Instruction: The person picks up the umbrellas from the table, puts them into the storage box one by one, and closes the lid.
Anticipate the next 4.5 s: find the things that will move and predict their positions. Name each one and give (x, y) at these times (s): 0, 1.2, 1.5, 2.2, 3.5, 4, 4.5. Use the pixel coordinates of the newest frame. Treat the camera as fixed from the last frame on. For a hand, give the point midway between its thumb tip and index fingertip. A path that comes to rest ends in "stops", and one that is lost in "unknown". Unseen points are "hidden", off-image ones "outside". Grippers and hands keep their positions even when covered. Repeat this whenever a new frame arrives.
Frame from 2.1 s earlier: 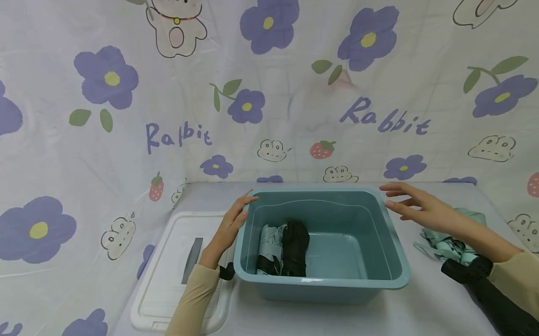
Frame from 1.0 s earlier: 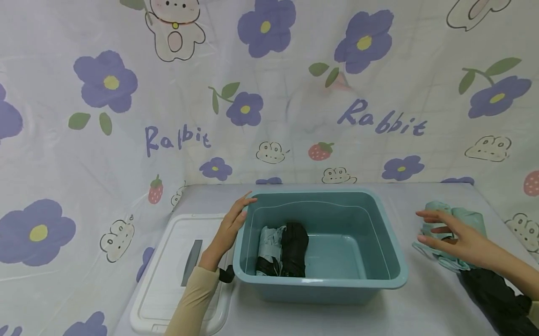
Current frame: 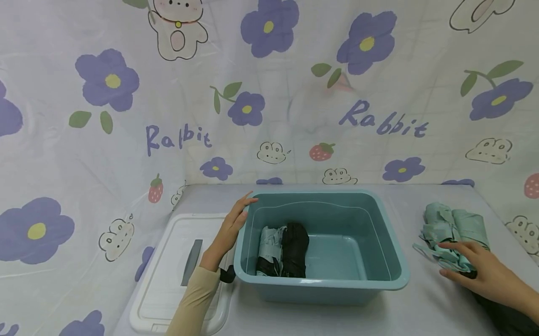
black folded umbrella: (504, 312) (499, 305) (496, 306) (492, 306) (458, 274) (445, 253) (433, 243)
right hand: (426, 251) (453, 276) (453, 279) (451, 271) (420, 233) (411, 216) (402, 206)

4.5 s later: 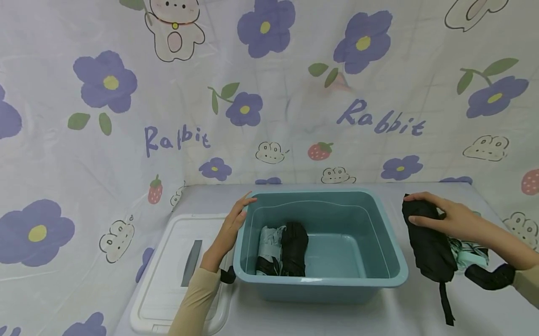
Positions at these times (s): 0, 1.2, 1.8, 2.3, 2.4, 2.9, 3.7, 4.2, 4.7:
black folded umbrella: (430, 240) (401, 222) (380, 228) (368, 232) (364, 234) (349, 239) (336, 245) (328, 249) (320, 254)
right hand: (400, 204) (378, 187) (359, 194) (346, 199) (343, 199) (330, 206) (317, 215) (310, 220) (307, 230)

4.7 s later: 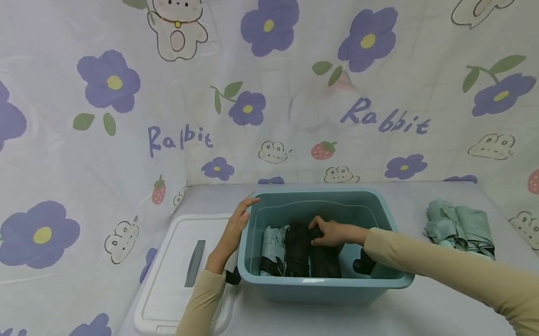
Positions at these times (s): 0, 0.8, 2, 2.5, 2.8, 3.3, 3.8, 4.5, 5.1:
right hand: (311, 229) (311, 231) (317, 217) (326, 210) (333, 203) (351, 192) (374, 185) (396, 191) (408, 199)

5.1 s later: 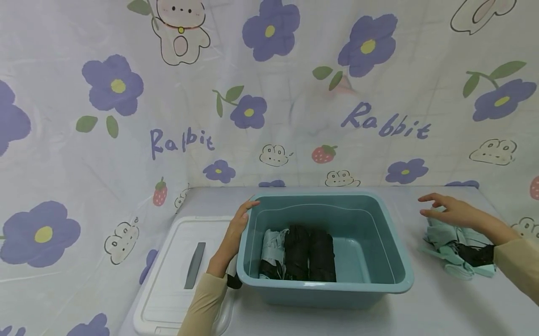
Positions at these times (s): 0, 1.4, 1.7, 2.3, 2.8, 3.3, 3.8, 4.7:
mint green folded umbrella: (444, 235) hidden (443, 236) (442, 237) (441, 234) (435, 228) (433, 220) (425, 212)

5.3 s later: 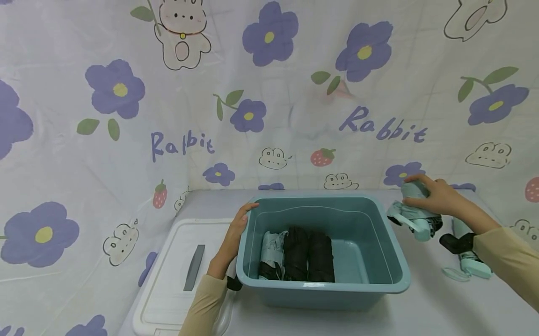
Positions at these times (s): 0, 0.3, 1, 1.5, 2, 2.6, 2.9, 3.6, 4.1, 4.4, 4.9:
mint green folded umbrella: (418, 211) (413, 211) (408, 207) (396, 210) (381, 220) (358, 237) (353, 239) (346, 247) (345, 252) (344, 255) (344, 257)
right hand: (396, 188) (392, 187) (384, 183) (374, 187) (361, 195) (342, 211) (337, 212) (330, 221) (329, 230) (328, 232) (331, 235)

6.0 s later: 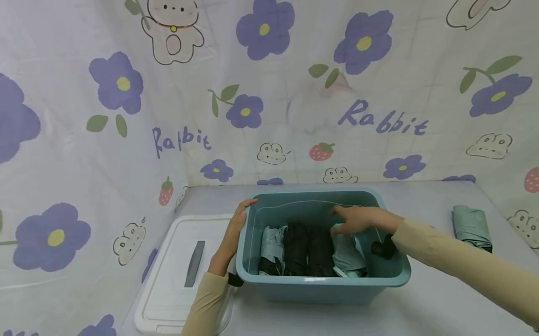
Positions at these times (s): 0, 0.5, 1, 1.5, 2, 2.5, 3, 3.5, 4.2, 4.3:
mint green folded umbrella: (472, 231) (472, 231) (472, 231) (472, 231) (472, 231) (472, 231) (472, 231) (468, 242) (466, 238) (465, 237)
right hand: (328, 218) (335, 207) (352, 191) (376, 181) (395, 192) (419, 199) (432, 206) (435, 212) (442, 215) (441, 215)

